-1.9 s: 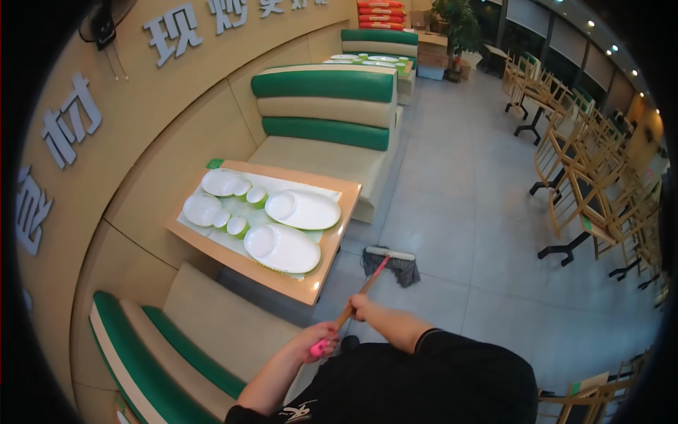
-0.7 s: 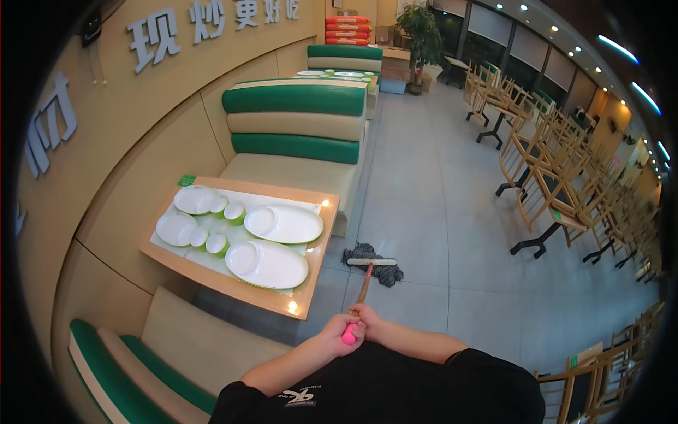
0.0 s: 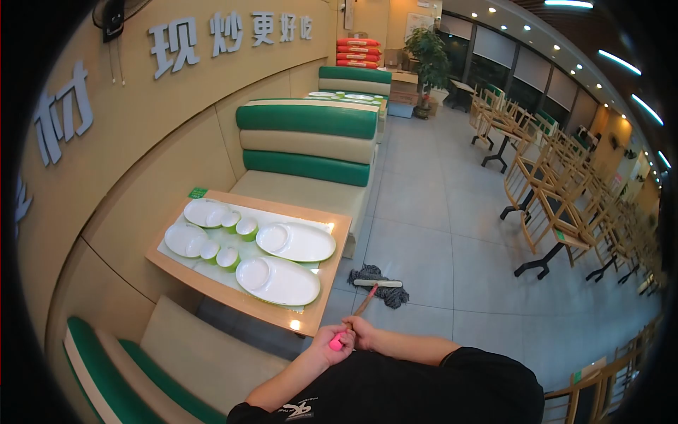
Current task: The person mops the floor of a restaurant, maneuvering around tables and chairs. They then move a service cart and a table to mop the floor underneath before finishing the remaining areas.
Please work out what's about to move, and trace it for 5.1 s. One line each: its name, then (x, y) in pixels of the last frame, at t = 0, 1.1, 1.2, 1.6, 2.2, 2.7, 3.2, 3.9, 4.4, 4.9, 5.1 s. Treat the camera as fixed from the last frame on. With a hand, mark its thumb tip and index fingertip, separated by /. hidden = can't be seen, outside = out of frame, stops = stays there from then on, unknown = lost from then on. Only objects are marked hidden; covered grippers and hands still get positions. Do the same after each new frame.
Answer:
gray string mop with pink-tipped wooden handle: (367, 300) (375, 293) (377, 288) (373, 282) (378, 270) (388, 253) (404, 244) (403, 250) (378, 273) (356, 291) (355, 290)
left hand: (345, 327)/(348, 328) (367, 327)/(368, 329) (368, 325)/(369, 327) (357, 311)/(358, 314) (372, 308)/(372, 311) (389, 295)/(388, 298) (406, 274)/(405, 278) (404, 282)/(404, 286) (372, 317)/(374, 319) (344, 326)/(348, 329) (341, 321)/(345, 324)
right hand: (343, 320)/(344, 326) (358, 318)/(359, 325) (359, 316)/(359, 323) (351, 306)/(353, 312) (363, 303)/(362, 309) (377, 290)/(374, 296) (391, 272)/(389, 280) (390, 282)/(390, 289) (366, 307)/(365, 314) (341, 314)/(345, 324) (340, 312)/(343, 322)

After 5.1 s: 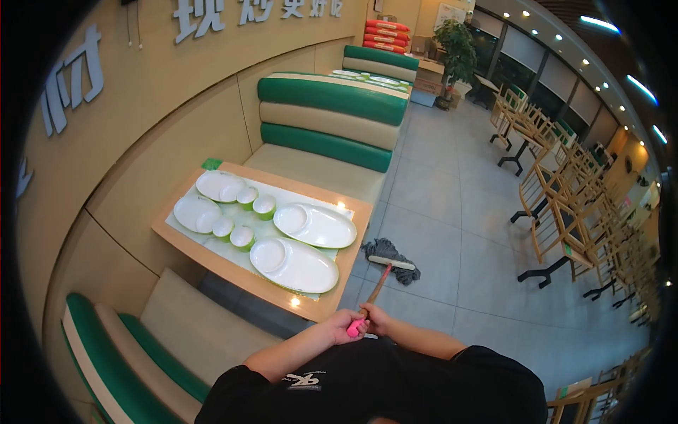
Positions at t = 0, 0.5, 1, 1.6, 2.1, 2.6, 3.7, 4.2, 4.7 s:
gray string mop with pink-tipped wooden handle: (379, 285) (384, 282) (385, 284) (389, 283) (391, 283) (394, 272) (444, 229) (448, 219) (438, 194)
left hand: (364, 316)/(368, 319) (365, 317)/(369, 319) (366, 321)/(370, 323) (370, 323)/(373, 325) (374, 325)/(375, 327) (375, 324)/(373, 326) (445, 264)/(444, 267) (453, 249)/(452, 251) (442, 212)/(441, 214)
right hand: (360, 305)/(362, 315) (364, 305)/(363, 316) (365, 309)/(363, 319) (368, 310)/(365, 321) (370, 310)/(366, 318) (366, 308)/(366, 311) (421, 258)/(419, 263) (428, 245)/(428, 249) (421, 217)/(421, 220)

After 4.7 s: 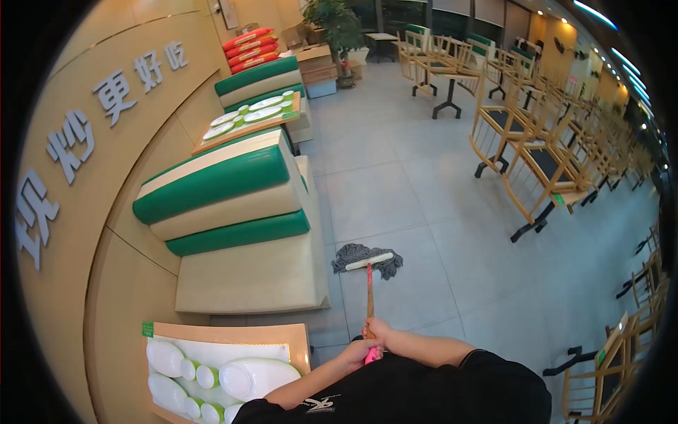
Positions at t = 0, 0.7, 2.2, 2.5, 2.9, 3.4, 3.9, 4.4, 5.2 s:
gray string mop with pink-tipped wooden handle: (370, 289) (343, 259) (376, 158) (366, 137) (355, 127) (352, 113) (356, 104) (346, 96) (358, 97)
left hand: (381, 340)/(380, 343) (343, 305)/(344, 310) (385, 179)/(386, 182) (372, 152)/(373, 154) (356, 140)/(356, 143) (342, 119)/(342, 122) (338, 103)/(340, 109) (322, 95)/(323, 99) (329, 98)/(330, 102)
right hand: (364, 320)/(363, 328) (337, 295)/(337, 301) (371, 187)/(372, 189) (362, 163)/(363, 164) (350, 149)/(350, 151) (341, 131)/(340, 132) (338, 117)/(337, 119) (327, 108)/(325, 109) (341, 106)/(338, 106)

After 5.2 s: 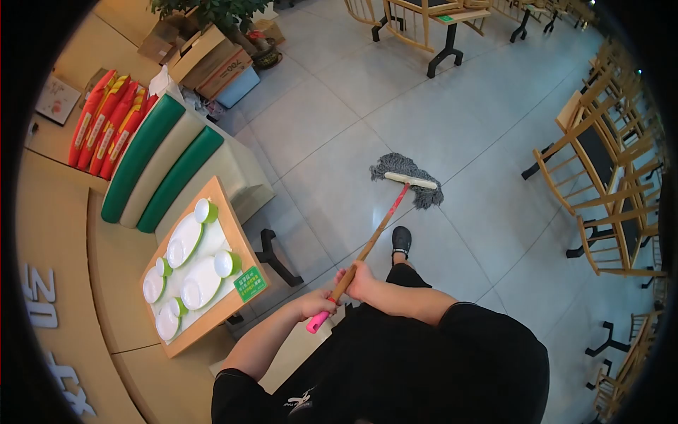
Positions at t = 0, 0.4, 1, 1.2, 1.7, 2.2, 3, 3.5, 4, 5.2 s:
gray string mop with pink-tipped wooden handle: (382, 225) (401, 166) (415, 133) (421, 129) (417, 105) (436, 87) (481, 63) (495, 55) (510, 37) (540, 36)
left hand: (336, 310)/(340, 305) (353, 232)/(355, 231) (360, 129)/(360, 134) (357, 133)/(358, 137) (343, 83)/(344, 84) (385, 68)/(386, 70) (452, 25)/(453, 32) (474, 18)/(472, 25) (493, 16)/(490, 22) (532, 20)/(531, 24)
right hand: (353, 262)/(347, 268) (379, 193)/(374, 198) (397, 146)/(394, 145) (396, 147)/(392, 145) (387, 116)/(380, 117) (417, 99)/(413, 97) (470, 65)/(465, 64) (483, 55)/(480, 53) (496, 48)/(493, 46) (529, 43)/(527, 41)

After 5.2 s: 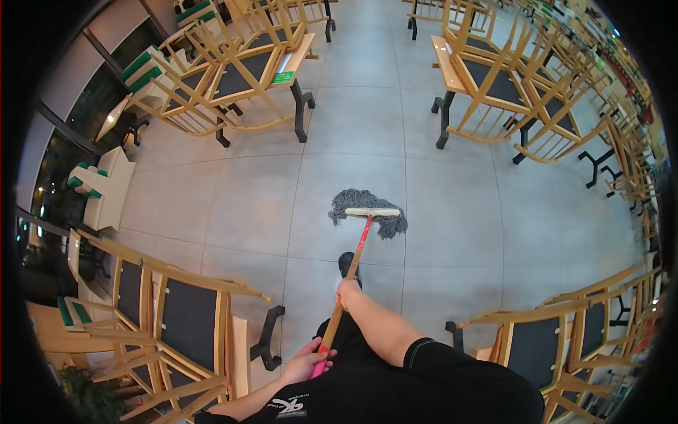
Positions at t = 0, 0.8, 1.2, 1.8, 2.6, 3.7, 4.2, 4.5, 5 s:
gray string mop with pink-tipped wooden handle: (358, 252) (346, 154) (364, 123) (385, 83) (379, 48) (389, 24) (378, 17) (375, 15) (381, 6)
left hand: (324, 352)/(327, 341) (319, 207)/(323, 209) (342, 152)/(345, 155) (376, 90)/(377, 93) (378, 41)/(379, 44) (387, 13)/(388, 16) (376, 8)/(377, 9) (373, 6)/(374, 8) outside
right hand: (345, 282)/(340, 287) (344, 195)/(339, 197) (355, 162)/(352, 163) (371, 117)/(368, 119) (373, 77)/(372, 77) (381, 41)/(378, 43) (375, 36)/(373, 36) (373, 31)/(371, 32) (378, 19)/(376, 19)

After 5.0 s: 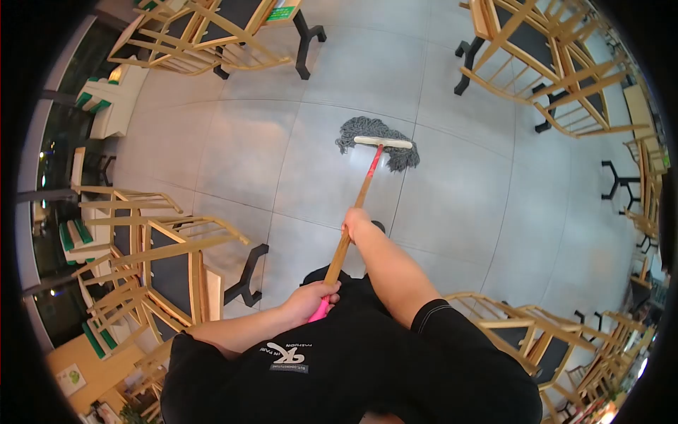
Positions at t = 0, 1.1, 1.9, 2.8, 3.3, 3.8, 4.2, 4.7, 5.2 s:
gray string mop with pink-tipped wooden handle: (366, 185) (357, 64) (370, 16) outside outside outside outside outside outside
left hand: (335, 287)/(340, 287) (329, 101)/(333, 106) (338, 16)/(335, 19) outside outside outside outside outside outside
right hand: (350, 213)/(345, 217) (355, 101)/(349, 106) (359, 53)/(356, 52) outside outside outside outside outside outside

